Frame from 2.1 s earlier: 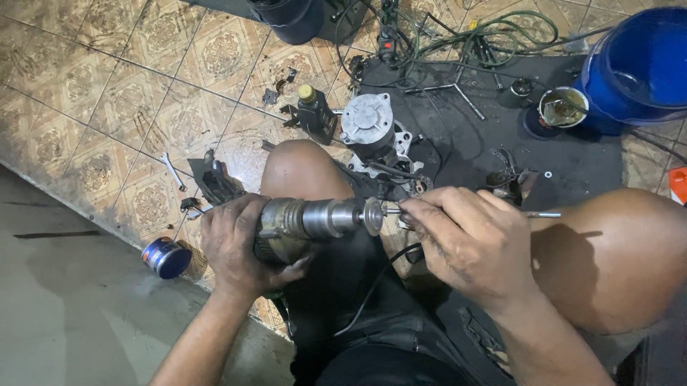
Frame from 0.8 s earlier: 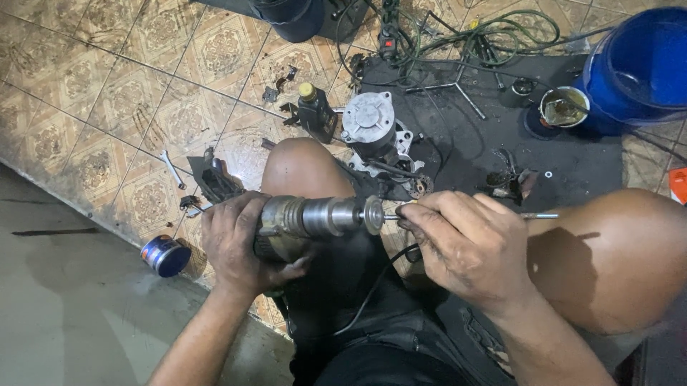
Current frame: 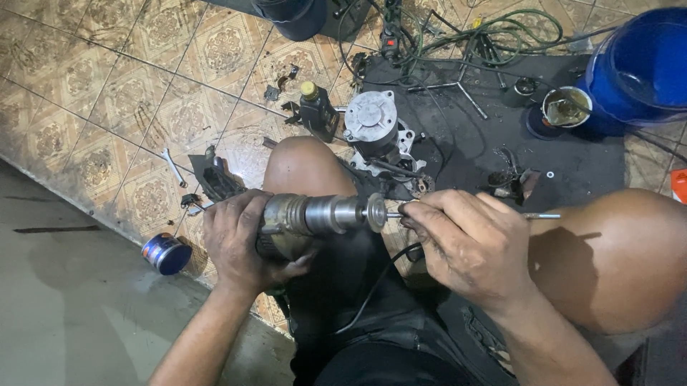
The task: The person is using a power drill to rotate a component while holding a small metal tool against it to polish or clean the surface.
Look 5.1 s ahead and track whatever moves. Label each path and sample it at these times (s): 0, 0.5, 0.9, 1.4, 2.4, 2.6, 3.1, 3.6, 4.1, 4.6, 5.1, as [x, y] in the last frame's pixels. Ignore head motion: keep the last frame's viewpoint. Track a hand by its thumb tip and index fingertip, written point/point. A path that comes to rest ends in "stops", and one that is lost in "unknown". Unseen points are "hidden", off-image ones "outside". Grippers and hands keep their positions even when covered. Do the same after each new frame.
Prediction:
thin metal file: [472, 216] [473, 211] [471, 212] [462, 196] [444, 200] [445, 200] [455, 211] [458, 211] [437, 203] [421, 201] [423, 205]
right hand: [419, 218]/[410, 204] [427, 217]/[412, 200] [422, 217]/[411, 201] [434, 217]/[417, 194] [425, 220]/[399, 200] [422, 218]/[403, 200] [421, 223]/[401, 200] [421, 227]/[403, 205] [420, 210]/[411, 180] [427, 214]/[403, 186] [432, 219]/[411, 196]

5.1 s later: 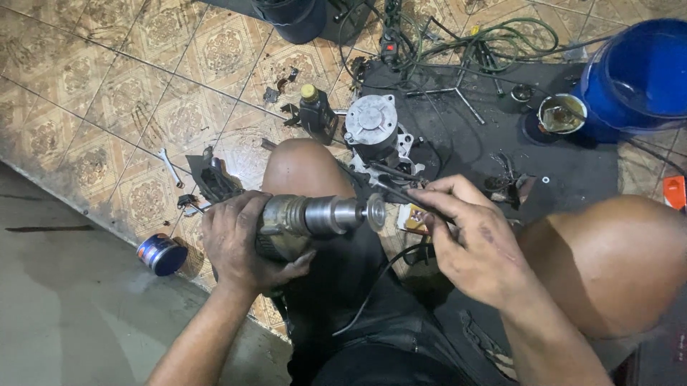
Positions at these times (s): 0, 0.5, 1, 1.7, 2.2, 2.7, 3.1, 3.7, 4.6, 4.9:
thin metal file: [424, 206] [428, 205] [455, 208] [456, 207] [472, 208] [488, 188] [448, 204] [432, 207] [406, 214] [409, 214]
right hand: [433, 219]/[412, 197] [419, 210]/[404, 183] [457, 218]/[436, 199] [464, 216]/[446, 196] [487, 223]/[487, 204] [476, 186]/[468, 159] [468, 219]/[452, 197] [460, 225]/[434, 192] [423, 234]/[411, 215] [424, 232]/[416, 217]

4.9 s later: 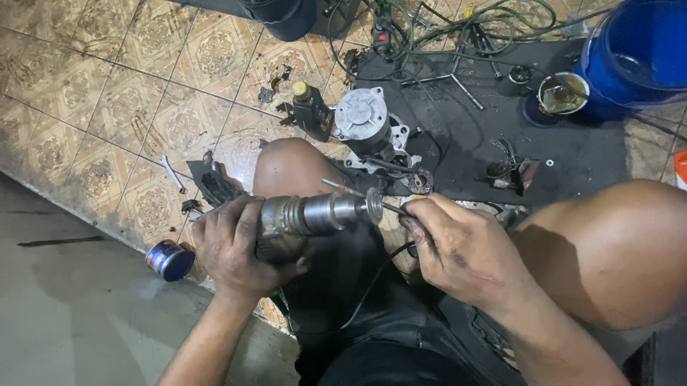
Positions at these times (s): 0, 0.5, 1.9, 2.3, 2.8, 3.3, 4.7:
thin metal file: [400, 211] [403, 200] [405, 194] [405, 198] [399, 210] [401, 211] [410, 214]
left hand: [314, 245]/[261, 199] [317, 244]/[261, 196] [317, 240]/[273, 192] [311, 241]/[268, 194] [307, 237]/[267, 193] [310, 237]/[266, 191] [306, 232]/[262, 190]
right hand: [417, 229]/[407, 214] [425, 226]/[414, 208] [438, 217]/[424, 192] [425, 215]/[416, 195] [420, 228]/[406, 206] [426, 229]/[412, 212] [430, 230]/[419, 211]

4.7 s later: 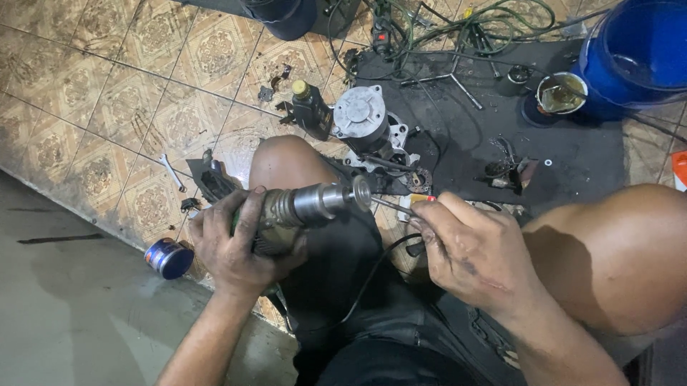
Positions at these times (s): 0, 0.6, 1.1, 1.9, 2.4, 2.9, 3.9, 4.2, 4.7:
thin metal file: [410, 212] [410, 212] [412, 214] [415, 215] [414, 216] [418, 217] [417, 214] [414, 209] [422, 184]
right hand: [430, 228]/[419, 209] [433, 229]/[421, 209] [435, 230]/[423, 212] [439, 234]/[427, 211] [442, 235]/[428, 211] [445, 236]/[432, 212] [443, 235]/[431, 210] [443, 229]/[430, 204] [449, 205]/[439, 183]

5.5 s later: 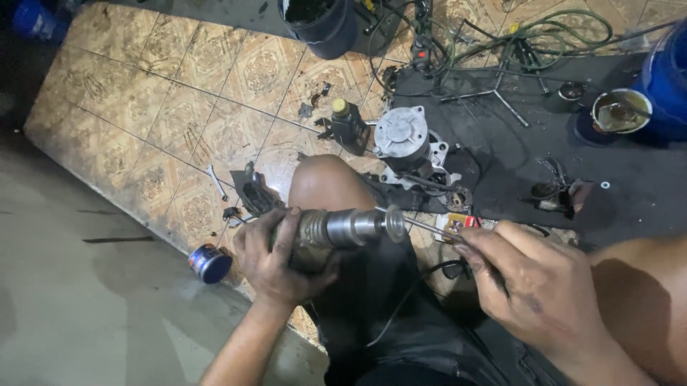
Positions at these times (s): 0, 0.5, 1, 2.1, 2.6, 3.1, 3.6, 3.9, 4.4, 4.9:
thin metal file: [445, 234] [448, 237] [455, 225] [450, 242] [451, 242] [452, 247] [454, 247] [453, 246] [450, 245] [448, 243]
right hand: [478, 258]/[467, 229] [477, 263]/[468, 236] [486, 247]/[480, 225] [475, 264]/[465, 241] [481, 266]/[473, 241] [487, 270]/[477, 247] [481, 267]/[475, 250] [478, 262]/[475, 249] [475, 264]/[469, 247] [472, 265]/[466, 246]

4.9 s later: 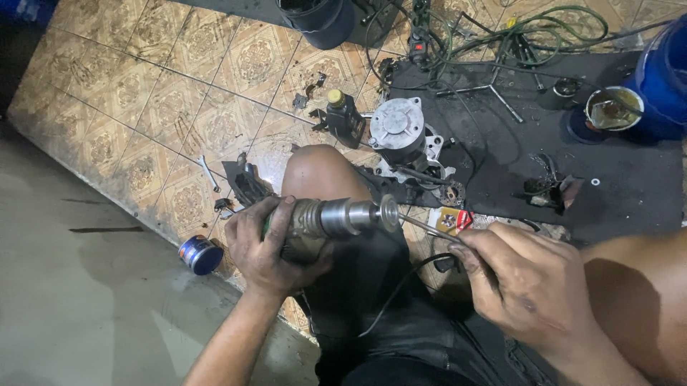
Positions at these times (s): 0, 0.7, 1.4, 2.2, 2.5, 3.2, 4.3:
power drill with valve in chuck: [315, 222] [310, 226] [325, 216] [334, 226] [333, 226] [332, 225] [328, 223]
thin metal file: [447, 236] [446, 227] [459, 215] [435, 212] [436, 212] [438, 214] [438, 222]
left hand: [334, 237]/[292, 195] [331, 241]/[288, 201] [341, 234]/[297, 198] [349, 244]/[304, 207] [352, 246]/[305, 204] [348, 241]/[304, 204] [342, 236]/[300, 201]
right hand: [470, 258]/[465, 239] [471, 249]/[467, 228] [475, 234]/[469, 210] [462, 238]/[449, 211] [465, 237]/[451, 211] [466, 237]/[455, 214] [464, 243]/[458, 224]

